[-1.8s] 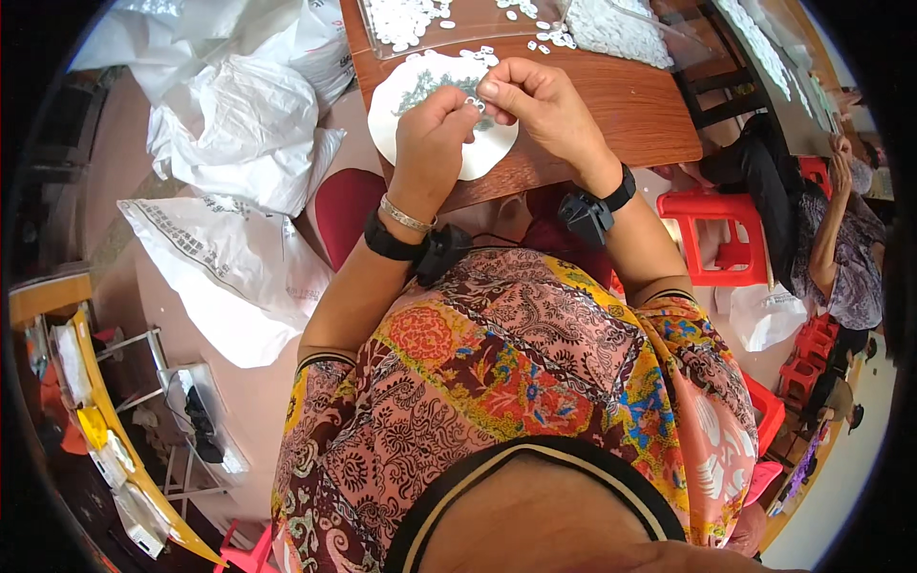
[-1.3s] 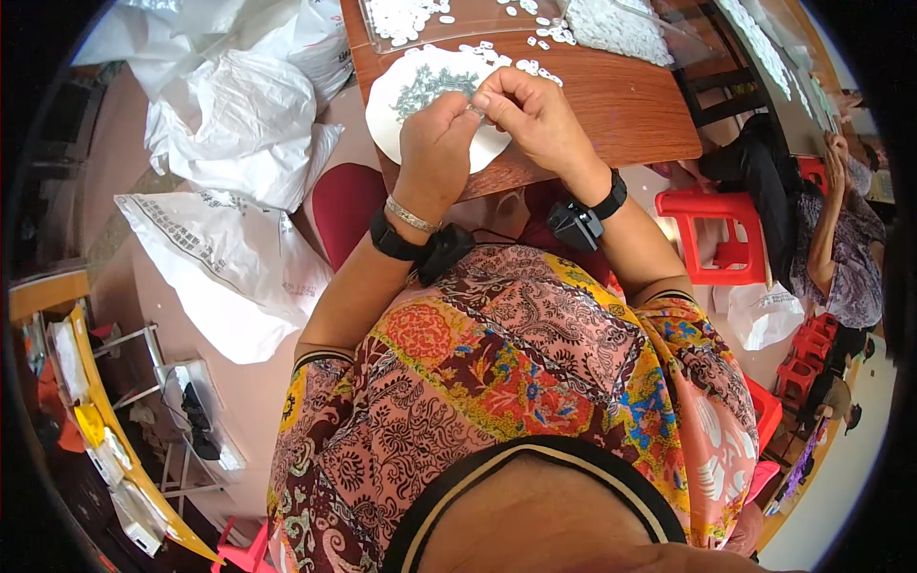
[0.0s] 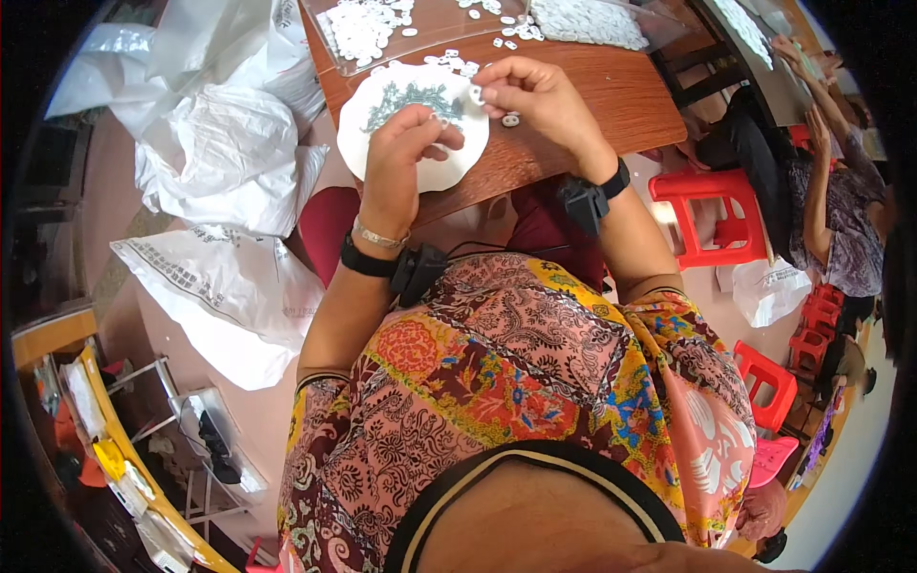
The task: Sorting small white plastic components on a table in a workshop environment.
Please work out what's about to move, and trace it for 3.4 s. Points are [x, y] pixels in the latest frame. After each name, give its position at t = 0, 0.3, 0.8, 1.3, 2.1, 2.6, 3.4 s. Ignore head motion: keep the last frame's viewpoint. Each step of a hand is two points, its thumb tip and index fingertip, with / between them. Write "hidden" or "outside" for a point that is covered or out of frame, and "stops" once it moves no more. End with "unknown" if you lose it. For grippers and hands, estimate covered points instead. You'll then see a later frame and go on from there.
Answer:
white oval plastic cover: [476, 95] [449, 127] [453, 108] [451, 108] [445, 117] [447, 126] [441, 135]
right hand: [487, 91]/[475, 84] [462, 127]/[444, 116] [462, 114]/[453, 108] [463, 104]/[453, 98] [454, 134]/[444, 115] [452, 144]/[441, 116] [443, 141]/[436, 128]

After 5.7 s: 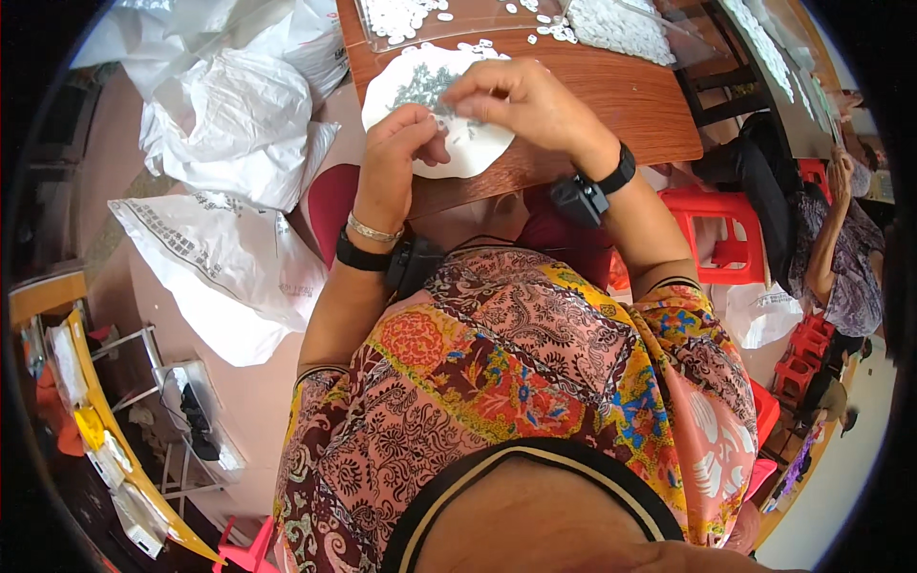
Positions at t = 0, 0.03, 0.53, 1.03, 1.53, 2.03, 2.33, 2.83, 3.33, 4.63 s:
small white plastic housing: [437, 125] [432, 123] [390, 119] [399, 119] [406, 121] [437, 113] [463, 109] [469, 110] [469, 117] [445, 110]
tiny metal insert: hidden hidden hidden hidden hidden [459, 89] [478, 90] [475, 96] [466, 111] hidden
left hand: [429, 124]/[442, 134] [422, 123]/[435, 132] [382, 121]/[396, 130] [390, 122]/[402, 130] [397, 123]/[410, 132] [430, 116]/[440, 127] [460, 115]/[463, 129] [464, 115]/[465, 129] [466, 122]/[462, 135] [442, 115]/[447, 129]
right hand: [462, 108]/[453, 99] [463, 101]/[453, 92] [455, 115]/[454, 111] [453, 112]/[455, 110] [457, 133]/[459, 131] [470, 97]/[462, 92] [487, 89]/[480, 95] [481, 96]/[476, 103] [473, 109]/[480, 116] [543, 29]/[542, 24]

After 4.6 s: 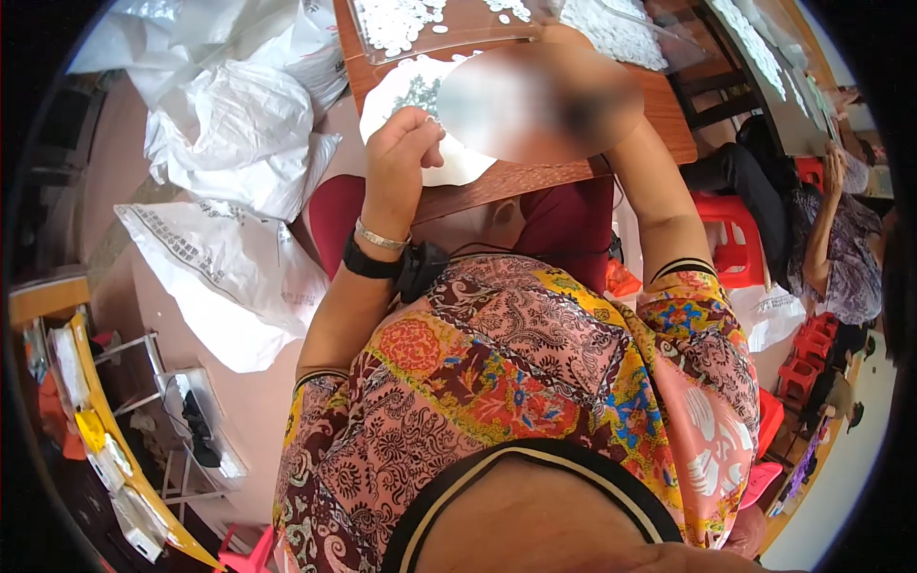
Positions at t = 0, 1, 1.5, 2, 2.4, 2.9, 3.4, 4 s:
small white plastic housing: [434, 122] [451, 115] [481, 94] [482, 102] [481, 107] [481, 112] stops
white oval plastic cover: hidden [525, 56] [505, 72] [495, 87] [491, 94] [482, 102] [484, 111] [480, 115]
left hand: [431, 127]/[436, 140] [451, 122]/[455, 136] [481, 103]/[484, 119] [479, 108]/[483, 125] [477, 111]/[480, 128] [475, 115]/[482, 130] [470, 107]/[483, 126] [463, 109]/[483, 127]
right hand: [530, 39]/[530, 33] [534, 55]/[526, 47] [519, 74]/[507, 65] [508, 87]/[497, 78] [504, 96]/[493, 86] [495, 108]/[485, 98] [490, 124]/[482, 99] [478, 125]/[473, 102]

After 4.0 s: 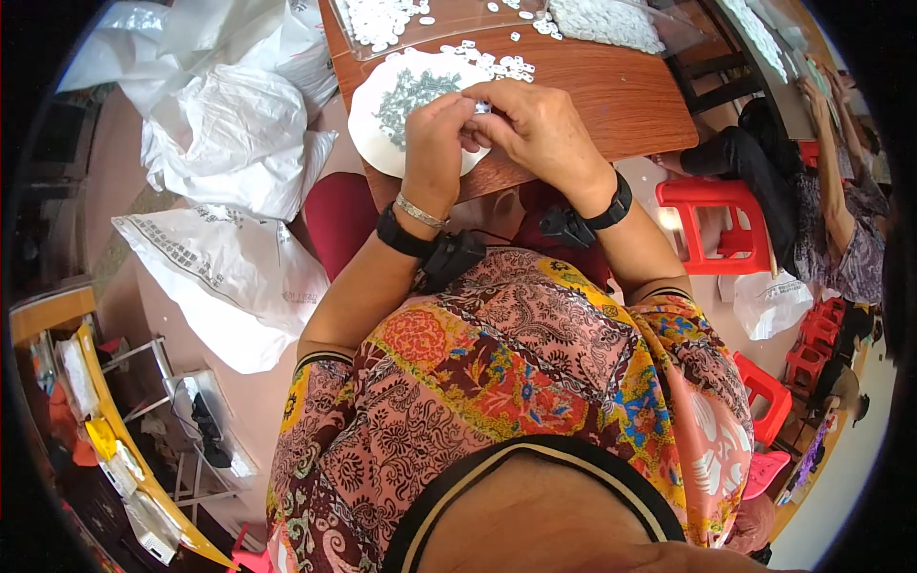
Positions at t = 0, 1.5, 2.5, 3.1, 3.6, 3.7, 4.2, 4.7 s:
small white plastic housing: hidden hidden [384, 121] [413, 118] [417, 119] [424, 116] [454, 103] [455, 113]
left hand: [464, 100]/[486, 118] [435, 109]/[457, 116] [381, 123]/[395, 139] [409, 124]/[420, 137] [416, 123]/[427, 136] [421, 121]/[433, 133] [453, 108]/[461, 123] [456, 122]/[462, 138]
right hand: [480, 116]/[474, 93] [515, 36]/[529, 35] [461, 106]/[457, 94] [459, 103]/[464, 101] [455, 97]/[448, 96] [454, 94]/[449, 97] [463, 84]/[460, 98] [455, 104]/[461, 113]

